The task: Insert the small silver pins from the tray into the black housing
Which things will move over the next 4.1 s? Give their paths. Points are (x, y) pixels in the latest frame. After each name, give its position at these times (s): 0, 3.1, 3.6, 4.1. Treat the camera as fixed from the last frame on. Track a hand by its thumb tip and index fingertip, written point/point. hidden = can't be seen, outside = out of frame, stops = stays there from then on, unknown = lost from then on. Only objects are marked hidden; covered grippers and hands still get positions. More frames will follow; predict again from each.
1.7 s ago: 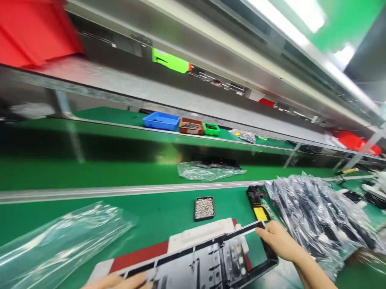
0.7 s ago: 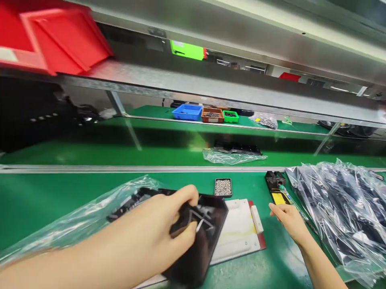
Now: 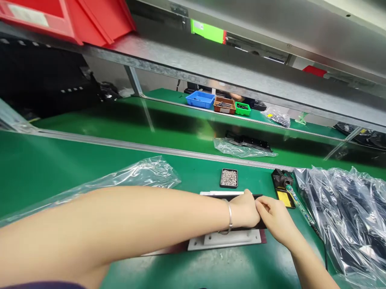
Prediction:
long black plastic housing: (202, 215) (182, 216) stops
handful of small silver pins: hidden hidden (221, 177) (204, 224)

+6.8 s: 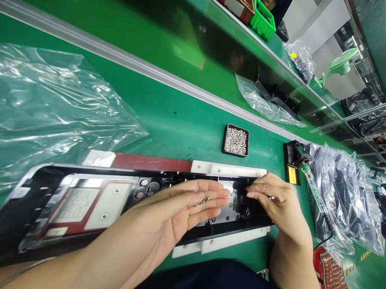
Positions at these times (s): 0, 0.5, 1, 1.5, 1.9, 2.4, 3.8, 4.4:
handful of small silver pins: (203, 201) (216, 216) (220, 213) (220, 215) (220, 215) (219, 219) (219, 220) (210, 232)
left hand: (206, 189)/(213, 189) (214, 202)/(226, 198) (217, 215)/(226, 201) (223, 226)/(232, 204) (220, 222)/(231, 205) (218, 220)/(229, 204) (219, 217)/(229, 203) (214, 198)/(238, 199)
right hand: (253, 185)/(247, 196) (238, 220)/(225, 222) (225, 230)/(217, 236) (223, 232)/(211, 246) (226, 227)/(213, 235) (256, 212)/(247, 218) (265, 223)/(257, 220) (226, 218)/(212, 220)

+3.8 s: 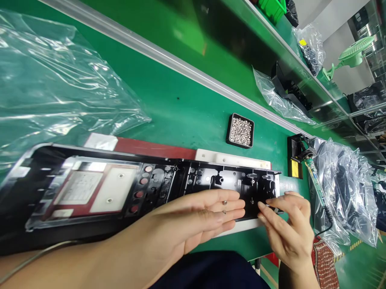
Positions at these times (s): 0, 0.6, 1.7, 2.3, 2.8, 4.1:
handful of small silver pins: (224, 208) (216, 218) hidden (212, 245) hidden hidden
left hand: (226, 204)/(233, 192) (221, 186)/(242, 189) unknown
right hand: (270, 213)/(261, 209) (234, 205)/(218, 207) (233, 192)/(220, 186) (234, 245)/(214, 243) (222, 251)/(211, 257) (257, 219)/(250, 229)

